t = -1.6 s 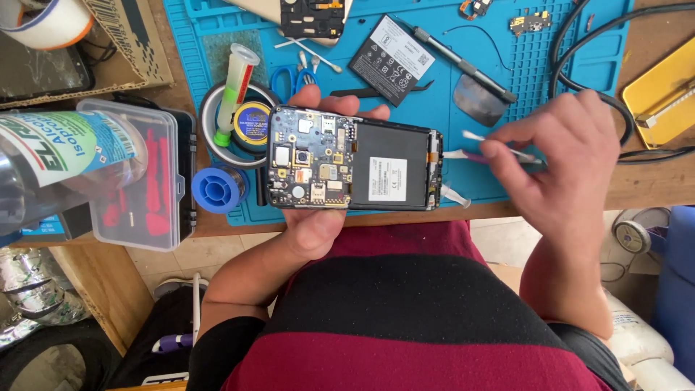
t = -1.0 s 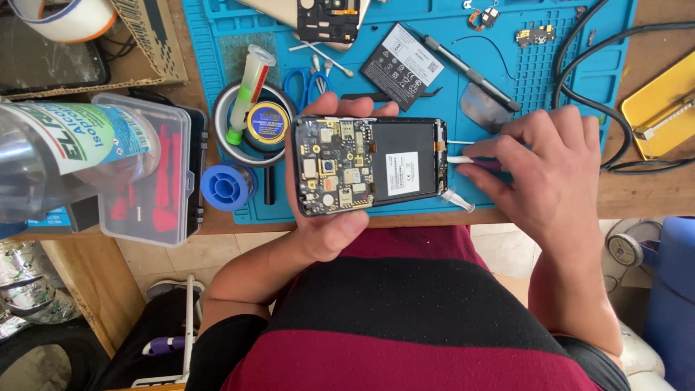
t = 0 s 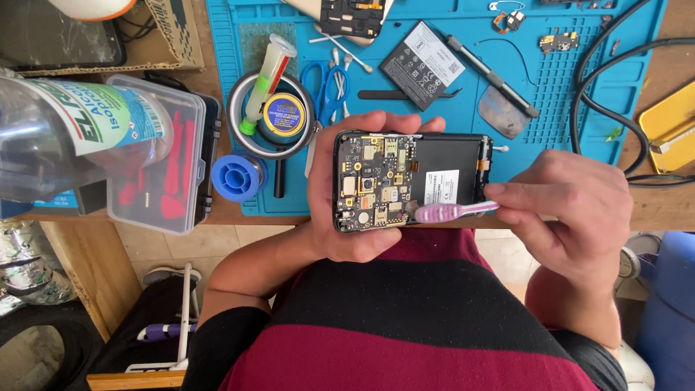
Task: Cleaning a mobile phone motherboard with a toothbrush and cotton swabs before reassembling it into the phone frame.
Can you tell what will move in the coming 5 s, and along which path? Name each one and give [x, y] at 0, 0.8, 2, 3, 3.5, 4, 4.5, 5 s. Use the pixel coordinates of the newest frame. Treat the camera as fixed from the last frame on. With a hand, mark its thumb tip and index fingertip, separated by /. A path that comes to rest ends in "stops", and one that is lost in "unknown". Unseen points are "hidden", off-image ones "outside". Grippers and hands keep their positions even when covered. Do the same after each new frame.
opened phone frame with motherboard: [410, 180] [414, 183] [417, 193] [406, 246] [401, 175] [408, 185] [416, 191] [420, 196]
purple and white toothbrush: [485, 206] [489, 209] [493, 192] [498, 101] stops
left hand: [394, 232]/[378, 126] [394, 233]/[384, 131] [391, 244]/[390, 135] [369, 278]/[448, 195] [365, 191]/[442, 125] [358, 198]/[440, 104] [370, 216]/[443, 110] [375, 218]/[445, 109]
right hand: [503, 205]/[496, 190] [508, 206]/[510, 191] [506, 187]/[510, 176] [447, 171]/[464, 170] [482, 202]/[511, 163] [440, 207]/[448, 192] [440, 197]/[460, 184] [441, 208]/[485, 129]

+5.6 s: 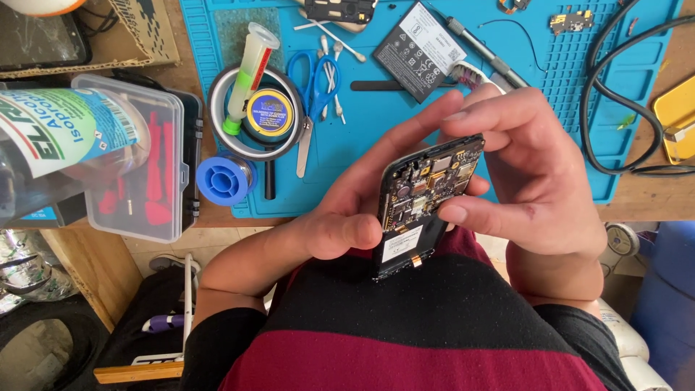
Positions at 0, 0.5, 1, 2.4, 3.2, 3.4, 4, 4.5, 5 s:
opened phone frame with motherboard: [424, 205] [423, 200] [424, 200] [413, 186] [415, 182] stops
left hand: [369, 227]/[450, 102] [368, 225]/[444, 98] [371, 228]/[441, 98] [367, 216]/[429, 87] [373, 223]/[424, 89] [380, 224]/[425, 89] [384, 230]/[429, 94] [384, 230]/[429, 97] [389, 232]/[431, 94]
right hand: [448, 210]/[462, 126] [446, 204]/[462, 112] [446, 209]/[462, 109] [452, 218]/[478, 181] [422, 241]/[414, 211] [427, 241]/[417, 213] [433, 245]/[419, 217] stops

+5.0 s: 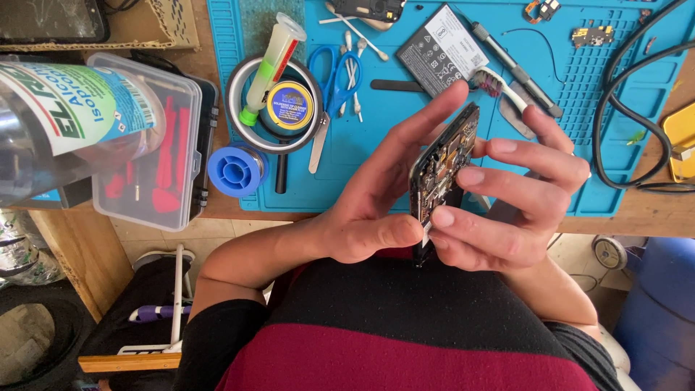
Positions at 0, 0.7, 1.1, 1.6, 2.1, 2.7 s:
opened phone frame with motherboard: [441, 184] [440, 179] [435, 174] [439, 178] [433, 181] [426, 207]
left hand: [413, 230]/[455, 97] [419, 234]/[452, 106] [419, 225]/[445, 98] [411, 228]/[453, 100] [414, 232]/[445, 101] [381, 242]/[447, 143]
right hand: [450, 244]/[438, 220] [451, 240]/[438, 218] [447, 235]/[434, 208] [451, 239]/[441, 218] [446, 236]/[430, 214] [493, 227]/[529, 145]

